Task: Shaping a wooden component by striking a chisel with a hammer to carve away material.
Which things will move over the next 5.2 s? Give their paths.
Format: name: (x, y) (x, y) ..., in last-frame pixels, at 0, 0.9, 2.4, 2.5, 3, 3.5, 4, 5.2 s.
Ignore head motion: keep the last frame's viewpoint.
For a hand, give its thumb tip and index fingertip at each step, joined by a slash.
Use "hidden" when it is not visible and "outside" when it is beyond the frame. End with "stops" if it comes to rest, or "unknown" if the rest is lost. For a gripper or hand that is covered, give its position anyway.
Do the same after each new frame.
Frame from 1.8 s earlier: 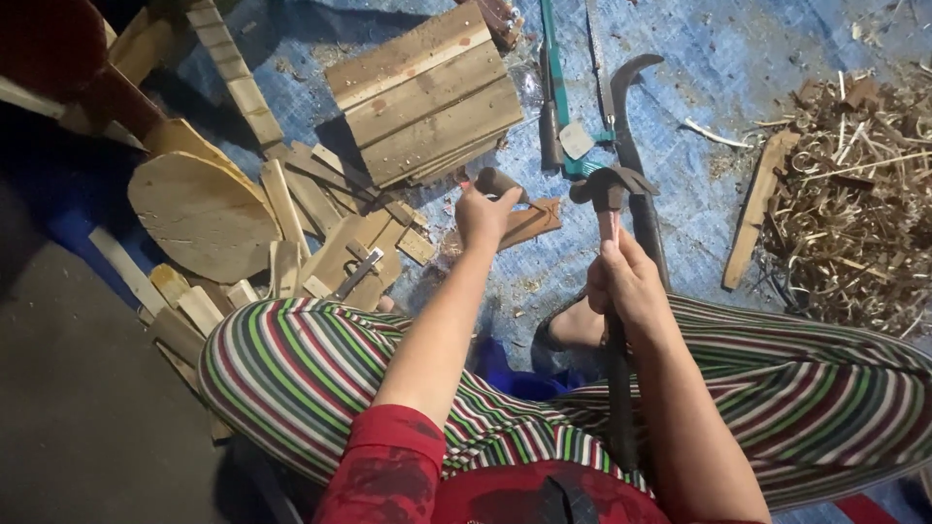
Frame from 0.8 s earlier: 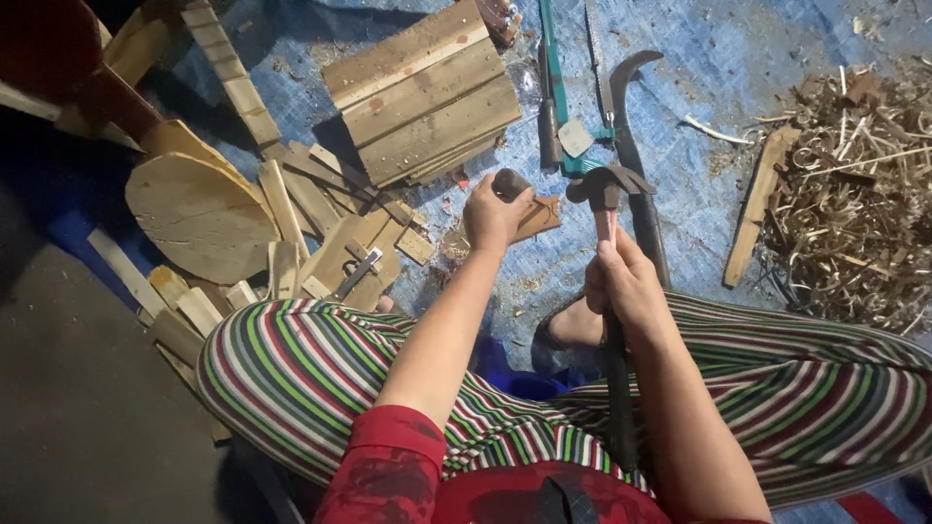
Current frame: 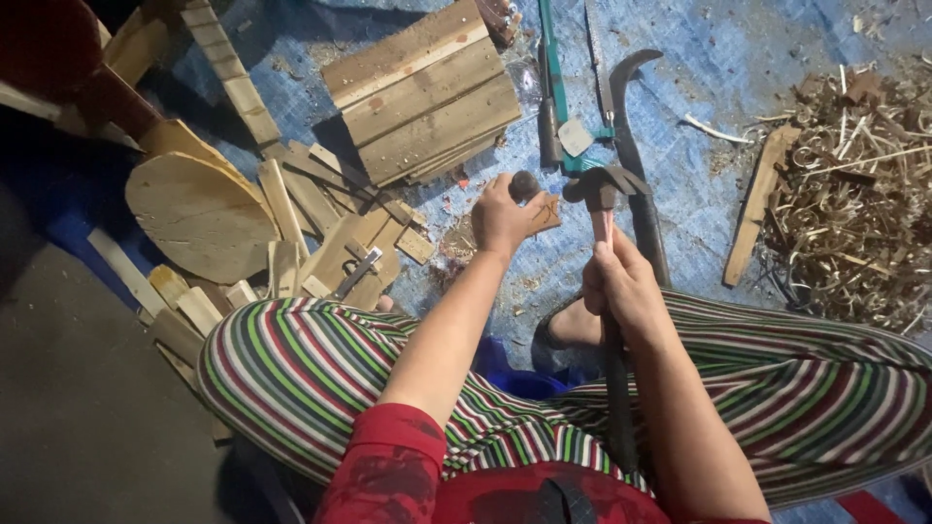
claw hammer with black grip: (604, 230) (580, 235) (612, 230) (612, 230) (610, 229) (574, 241) (577, 247) (610, 235)
wooden-handled chisel: (521, 189) (545, 195) (503, 186) (504, 186) (512, 188) (542, 197) (542, 204) (486, 196)
left hand: (547, 197)/(517, 194) (566, 212)/(545, 195) (526, 190)/(505, 189) (528, 191)/(507, 187) (538, 198)/(517, 188) (559, 207)/(548, 190) (556, 203)/(545, 190) (488, 196)/(483, 204)
right hand: (603, 244)/(588, 231) (568, 262)/(577, 224) (612, 242)/(597, 229) (612, 242)/(597, 228) (609, 244)/(593, 221) (564, 258)/(581, 221) (565, 266)/(570, 233) (609, 247)/(594, 232)

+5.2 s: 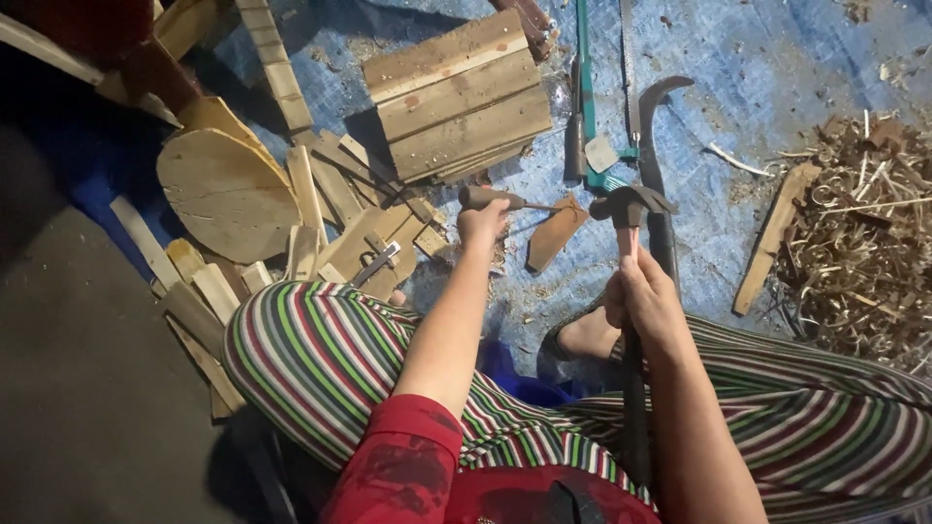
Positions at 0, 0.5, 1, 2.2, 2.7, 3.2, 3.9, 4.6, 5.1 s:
claw hammer with black grip: (629, 246) (626, 245) (625, 245) (625, 246) (624, 246) (622, 246) (621, 244) (576, 238) (588, 259)
wooden-handled chisel: (502, 201) (536, 191) (532, 191) (529, 189) (526, 186) (528, 189) (531, 188) (544, 199) (512, 182)
left hand: (505, 201)/(498, 208) (555, 201)/(530, 191) (550, 204)/(533, 187) (545, 197)/(526, 179) (543, 194)/(523, 179) (549, 194)/(523, 183) (551, 194)/(522, 184) (560, 203)/(542, 194) (529, 189)/(512, 180)
right hand: (629, 257)/(613, 242) (626, 256)/(610, 245) (622, 256)/(607, 249) (620, 256)/(609, 260) (618, 258)/(607, 249) (614, 258)/(605, 251) (612, 254)/(602, 249) (569, 263)/(578, 226) (583, 261)/(575, 260)

